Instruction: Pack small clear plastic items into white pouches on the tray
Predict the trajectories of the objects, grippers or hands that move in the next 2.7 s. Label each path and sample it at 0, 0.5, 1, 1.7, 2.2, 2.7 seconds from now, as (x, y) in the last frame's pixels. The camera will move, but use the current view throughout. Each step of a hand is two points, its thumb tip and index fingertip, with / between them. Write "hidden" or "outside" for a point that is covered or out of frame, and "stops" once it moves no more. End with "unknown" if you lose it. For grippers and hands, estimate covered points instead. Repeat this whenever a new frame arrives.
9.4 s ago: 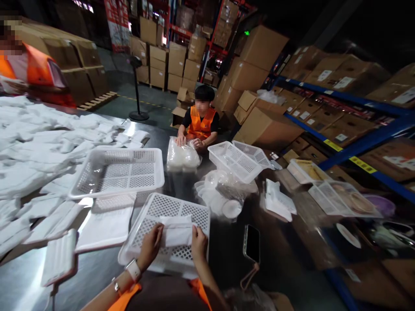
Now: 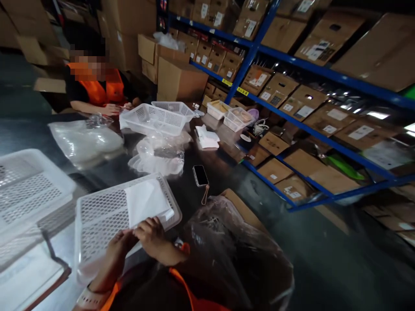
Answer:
left hand: (138, 230)/(135, 233) (133, 225)/(130, 231) (128, 226)/(130, 221) (136, 214)/(148, 201) (135, 225)/(146, 214) (130, 206)/(130, 215)
right hand: (133, 234)/(134, 234) (169, 209)/(166, 214) unknown

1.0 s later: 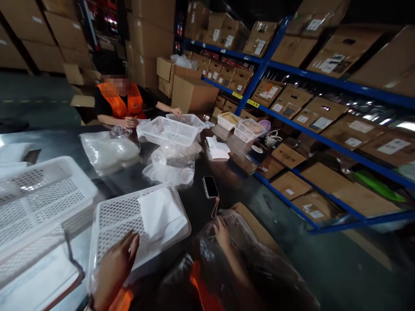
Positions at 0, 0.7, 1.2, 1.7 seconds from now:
left hand: (140, 234)/(142, 230) (147, 222)/(159, 210) (146, 233)/(156, 224) (143, 214)/(143, 223)

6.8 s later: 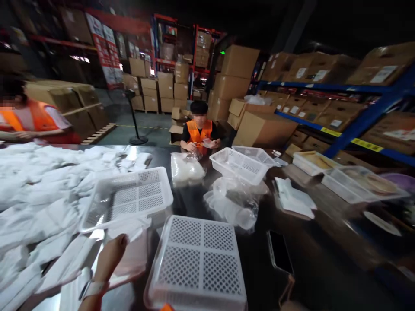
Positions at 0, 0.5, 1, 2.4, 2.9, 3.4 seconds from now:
white pouch: (128, 233) (132, 238) (119, 241) (190, 243) (196, 247) (193, 250)
small clear plastic item: hidden hidden hidden (245, 218) (246, 227) (211, 280)
left hand: (125, 238)/(127, 245) (130, 240)/(136, 240) (101, 232)/(99, 229) (186, 263)/(198, 258) (189, 270)/(199, 267) (185, 270)/(204, 252)

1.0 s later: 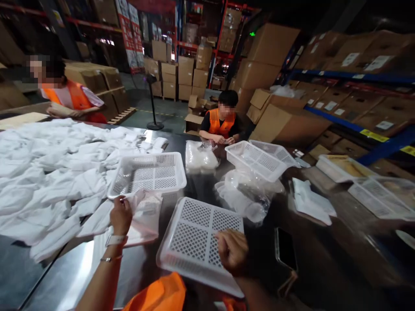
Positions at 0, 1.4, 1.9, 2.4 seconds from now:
white pouch: (138, 210) (198, 223) (204, 228) (201, 230)
small clear plastic item: hidden (254, 212) (254, 220) (215, 257)
left hand: (125, 200)/(123, 197) (193, 239)/(204, 237) (196, 245)/(205, 244) (193, 244)/(211, 233)
right hand: (222, 239)/(216, 242) (252, 220)/(248, 216) (260, 223)/(253, 223) (222, 265)/(214, 268)

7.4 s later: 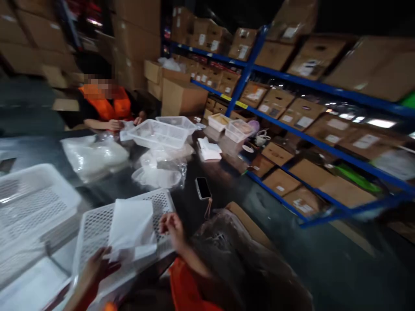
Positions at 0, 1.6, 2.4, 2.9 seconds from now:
left hand: (114, 243)/(108, 248) (95, 251)/(110, 235) (142, 216)/(146, 202) (140, 214)/(146, 201)

